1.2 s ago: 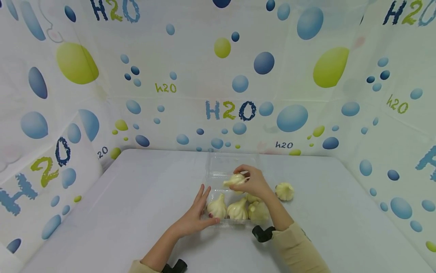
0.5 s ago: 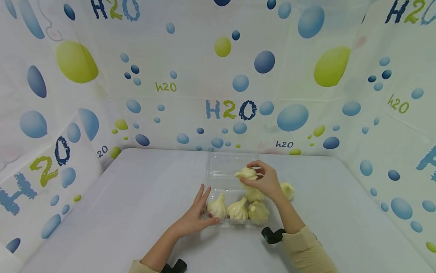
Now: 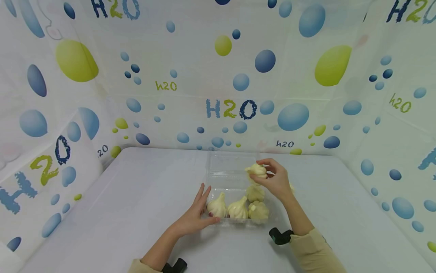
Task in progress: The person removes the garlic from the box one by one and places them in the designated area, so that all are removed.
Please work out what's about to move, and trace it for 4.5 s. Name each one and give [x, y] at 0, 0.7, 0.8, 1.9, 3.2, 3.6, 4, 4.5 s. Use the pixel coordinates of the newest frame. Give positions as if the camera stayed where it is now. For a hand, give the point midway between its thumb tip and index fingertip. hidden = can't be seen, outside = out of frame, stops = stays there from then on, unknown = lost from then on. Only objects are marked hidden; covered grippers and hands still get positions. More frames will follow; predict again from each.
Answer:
white garlic bulb: [258, 172] [272, 172] [275, 172] [300, 172] [307, 181] [306, 185] [305, 189] [303, 190]
right hand: [249, 170] [268, 169] [271, 169] [297, 169] [304, 177] [302, 180] [300, 183] [296, 185]

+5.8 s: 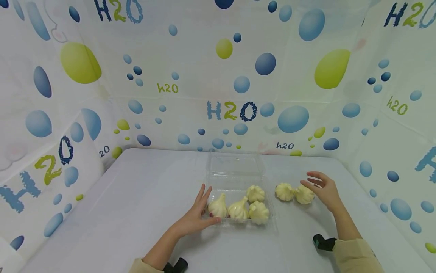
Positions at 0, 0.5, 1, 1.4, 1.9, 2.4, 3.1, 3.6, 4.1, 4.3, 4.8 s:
right hand: [301, 178] [300, 174] [292, 174] [284, 177] [274, 177] [261, 178] [250, 182] [242, 184] [239, 185] stops

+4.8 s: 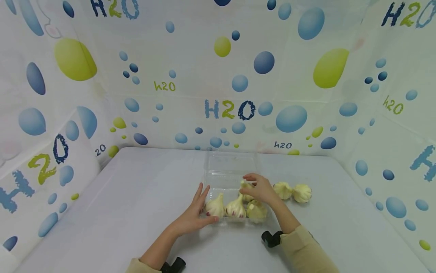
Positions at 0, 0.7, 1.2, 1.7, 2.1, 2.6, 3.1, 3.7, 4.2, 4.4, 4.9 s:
white garlic bulb: [247, 190] [246, 190] [246, 188] [249, 186] [254, 185] [260, 183] [269, 182] [281, 181] [293, 181] [298, 181] [309, 181]
right hand: [236, 184] [237, 187] [238, 184] [242, 181] [247, 180] [254, 178] [264, 178] [276, 177] [288, 177] [294, 177] [306, 178]

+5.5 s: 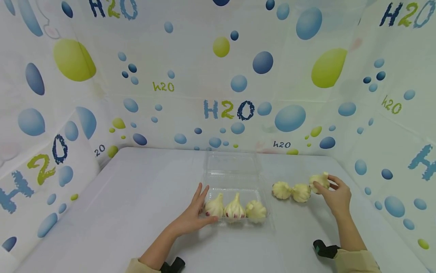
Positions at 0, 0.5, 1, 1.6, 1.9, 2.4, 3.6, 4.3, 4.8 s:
white garlic bulb: [319, 184] [322, 187] [319, 190] [317, 193] stops
right hand: [316, 179] [320, 181] [316, 185] [311, 188] [308, 188] [311, 186] [309, 178] [295, 177] [285, 178]

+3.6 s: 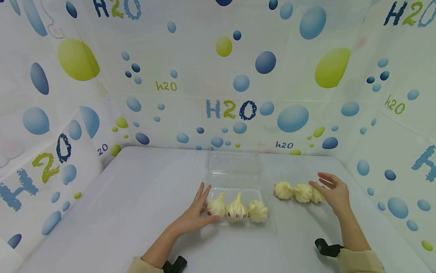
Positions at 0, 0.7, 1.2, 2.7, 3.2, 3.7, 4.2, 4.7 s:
right hand: [311, 178] [298, 177] [287, 178] [247, 180] [238, 181] [230, 182] [220, 183] [212, 191]

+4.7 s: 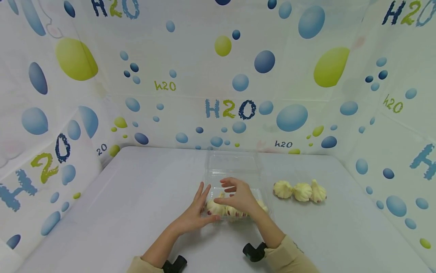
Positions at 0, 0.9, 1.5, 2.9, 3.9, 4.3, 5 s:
white garlic bulb: [216, 206] [216, 204] [217, 201] [225, 190] [242, 185] [250, 184] [267, 186]
right hand: [211, 190] [209, 204] [209, 203] [217, 191] [234, 186] [242, 185] [259, 186]

